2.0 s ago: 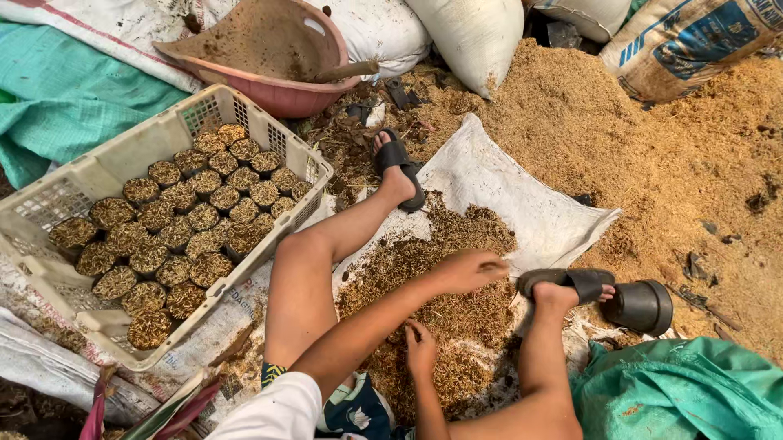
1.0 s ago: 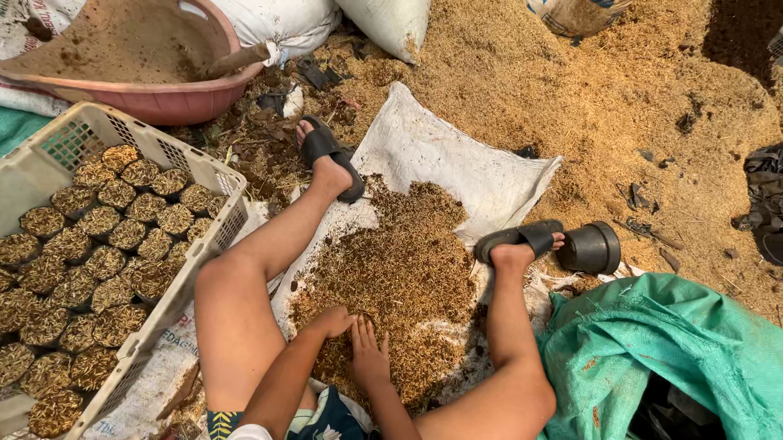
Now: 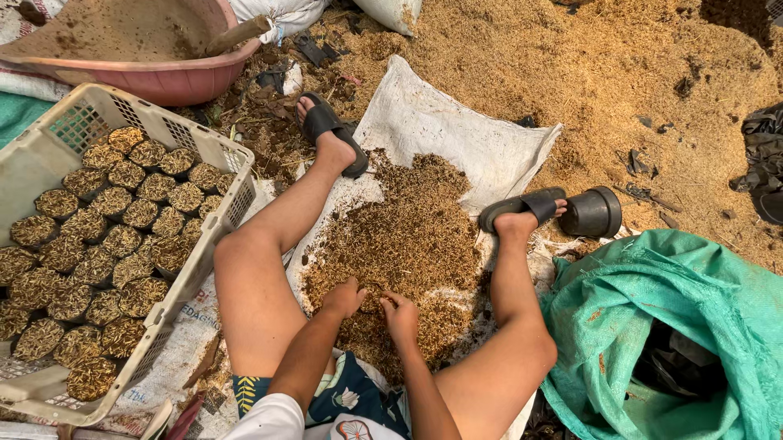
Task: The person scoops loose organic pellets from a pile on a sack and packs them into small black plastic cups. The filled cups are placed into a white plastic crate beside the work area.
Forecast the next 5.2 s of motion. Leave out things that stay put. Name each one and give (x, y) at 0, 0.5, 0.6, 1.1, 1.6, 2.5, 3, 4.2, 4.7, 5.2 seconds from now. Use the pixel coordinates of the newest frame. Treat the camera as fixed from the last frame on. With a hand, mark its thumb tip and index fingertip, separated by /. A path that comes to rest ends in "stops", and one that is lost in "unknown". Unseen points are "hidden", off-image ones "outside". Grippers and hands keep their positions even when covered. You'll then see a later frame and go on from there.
small black plastic cup: (372, 301) (368, 298) (367, 298) (363, 295) (229, 163) (178, 247) hidden (196, 236) stops
small black plastic cup: hidden hidden hidden hidden hidden hidden hidden (675, 376) (693, 395) (686, 358)
left hand: (363, 292)/(350, 292) (366, 288)/(360, 296) (368, 292)/(361, 303) (380, 284)/(366, 292) (211, 167)/(214, 161) (178, 238)/(167, 226) (262, 204)/(274, 188) (385, 295)/(389, 300) (394, 298)/(395, 300) (398, 302)/(400, 306)
right hand: (383, 306)/(385, 300) (347, 320)/(363, 288) (338, 310)/(358, 279) (341, 277)/(375, 243) unknown

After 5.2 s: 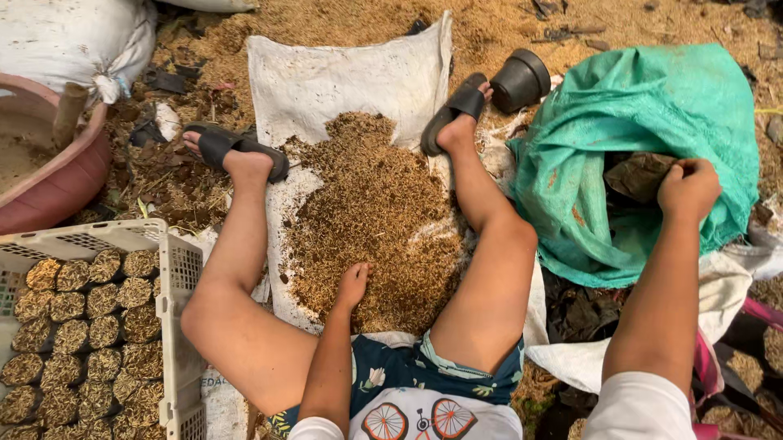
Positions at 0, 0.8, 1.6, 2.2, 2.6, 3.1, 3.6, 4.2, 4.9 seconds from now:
small black plastic cup: (639, 176) (640, 168) (429, 182) (400, 175) (396, 177) (385, 185) (379, 241) (386, 248) (319, 237)
left hand: (367, 266)/(373, 267) (370, 266)/(370, 265) (400, 170)/(402, 165) (366, 182)/(372, 183) (369, 183)/(372, 188) (357, 186)/(363, 188) (375, 243)/(354, 232) (370, 268)/(372, 260) (313, 252)/(310, 239)
right hand: (675, 172)/(678, 169) (661, 179)/(664, 173) (450, 161)/(448, 159) (420, 154)/(420, 150) (419, 152)/(418, 146) (407, 183)/(410, 183) (386, 237)/(392, 232) (388, 254)/(394, 244) (375, 227)/(375, 222)

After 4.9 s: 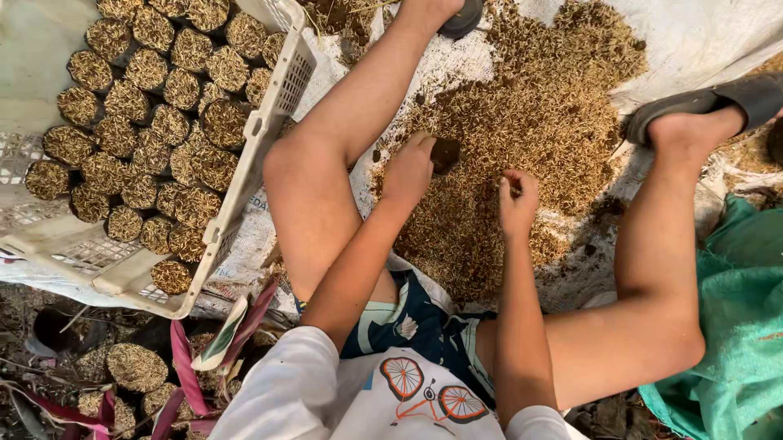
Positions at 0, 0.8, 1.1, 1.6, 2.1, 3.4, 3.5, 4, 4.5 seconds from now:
small black plastic cup: (443, 154) (438, 149) (441, 158) (441, 228) (451, 237) (450, 222) (451, 224) (432, 203) (437, 194)
left hand: (425, 165)/(431, 150) (419, 158)/(422, 141) (425, 164)/(428, 146) (435, 221)/(433, 212) (438, 239)/(450, 227) (441, 224)/(446, 219) (431, 222)/(446, 209) (435, 203)/(433, 188) (435, 199)/(431, 180)
right hand: (499, 179)/(502, 172) (438, 224)/(431, 196) (443, 195)/(464, 173) (508, 170)/(532, 147) (753, 144)/(747, 118) (403, 239)/(425, 208) (409, 236)/(435, 207) (423, 238)/(459, 219) (430, 238)/(437, 226)

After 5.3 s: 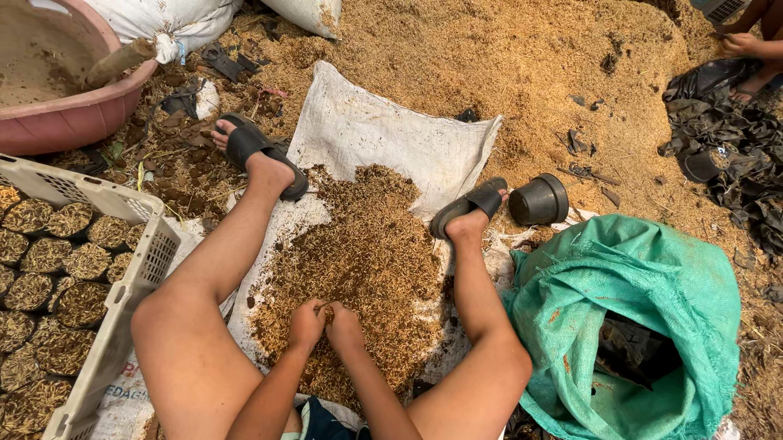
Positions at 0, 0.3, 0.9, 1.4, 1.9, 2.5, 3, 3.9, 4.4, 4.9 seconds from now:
left hand: (324, 309)/(326, 310) (325, 309)/(324, 307) (327, 311)/(328, 308) (332, 314)/(328, 308) (328, 317)/(331, 306) (333, 315)/(322, 305) (337, 308)/(333, 302) (336, 325)/(326, 310) (332, 326)/(323, 311) (300, 276)/(275, 260)
right hand: (330, 325)/(329, 306) (332, 322)/(335, 305) (329, 341)/(330, 328) (352, 359)/(380, 338) (365, 340)/(373, 340) (349, 300)/(346, 294) (357, 311)/(358, 302) (383, 198)/(390, 178) (339, 273)/(341, 251) (412, 292)/(433, 291)

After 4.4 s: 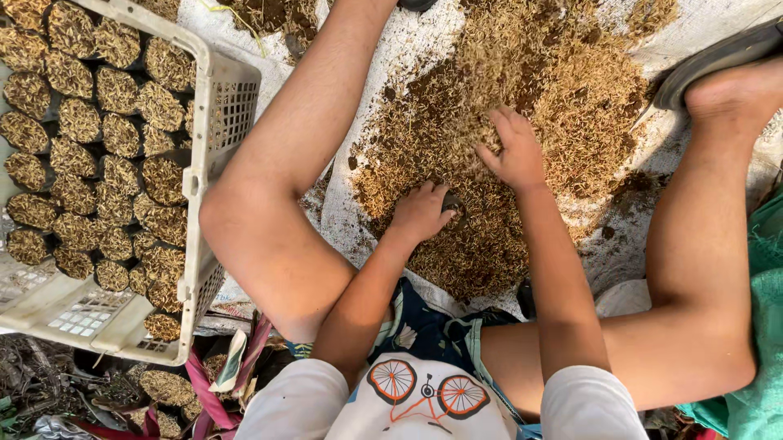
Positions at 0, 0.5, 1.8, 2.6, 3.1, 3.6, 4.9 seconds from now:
small black plastic cup: (451, 208) (449, 210) (449, 210) (449, 210) (449, 210) (446, 224) (442, 202)
left hand: (454, 215)/(446, 189) (423, 141)/(393, 110) (459, 129)/(458, 92) (485, 138)/(470, 92) (472, 157)/(452, 119) (448, 192)/(427, 157) (434, 188)/(428, 187)
right hand: (478, 143)/(489, 109) (577, 183)/(611, 185) (575, 109)/(585, 89) (528, 118)/(547, 120) (494, 159)/(517, 145) (517, 165)/(533, 179) (440, 224)/(439, 193)

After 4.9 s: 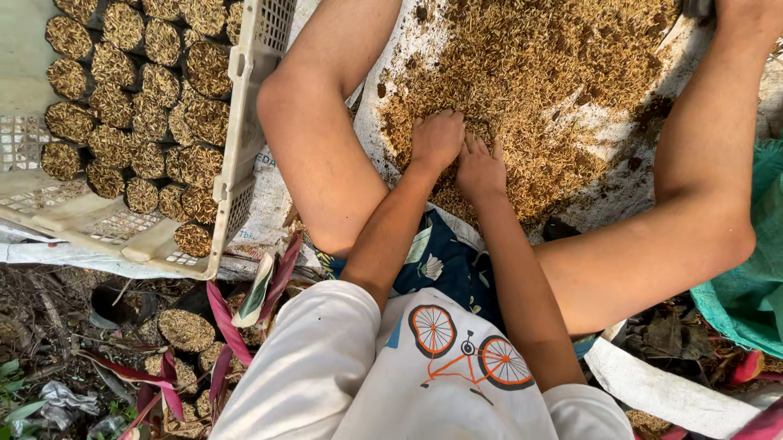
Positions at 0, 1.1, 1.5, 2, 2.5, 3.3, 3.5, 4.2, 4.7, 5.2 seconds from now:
small black plastic cup: (472, 132) (477, 129) (475, 132) (480, 145) (484, 150) (488, 135) stops
left hand: (460, 131)/(455, 132) (469, 127)/(461, 115) (469, 128)/(458, 119) (476, 143)/(471, 137) (488, 151)/(458, 135) (481, 127)/(452, 130) (477, 127)/(449, 129) (477, 129)/(461, 143) (477, 128)/(452, 130) (479, 112)/(474, 123)
right hand: (465, 169)/(463, 141) (503, 168)/(513, 151) (490, 126)/(495, 113) (490, 161)/(495, 147) (498, 178)/(503, 170) (502, 150)/(503, 146) (492, 137)/(494, 122) (487, 140)/(490, 133) (488, 129)/(500, 127) (482, 138)/(487, 128)

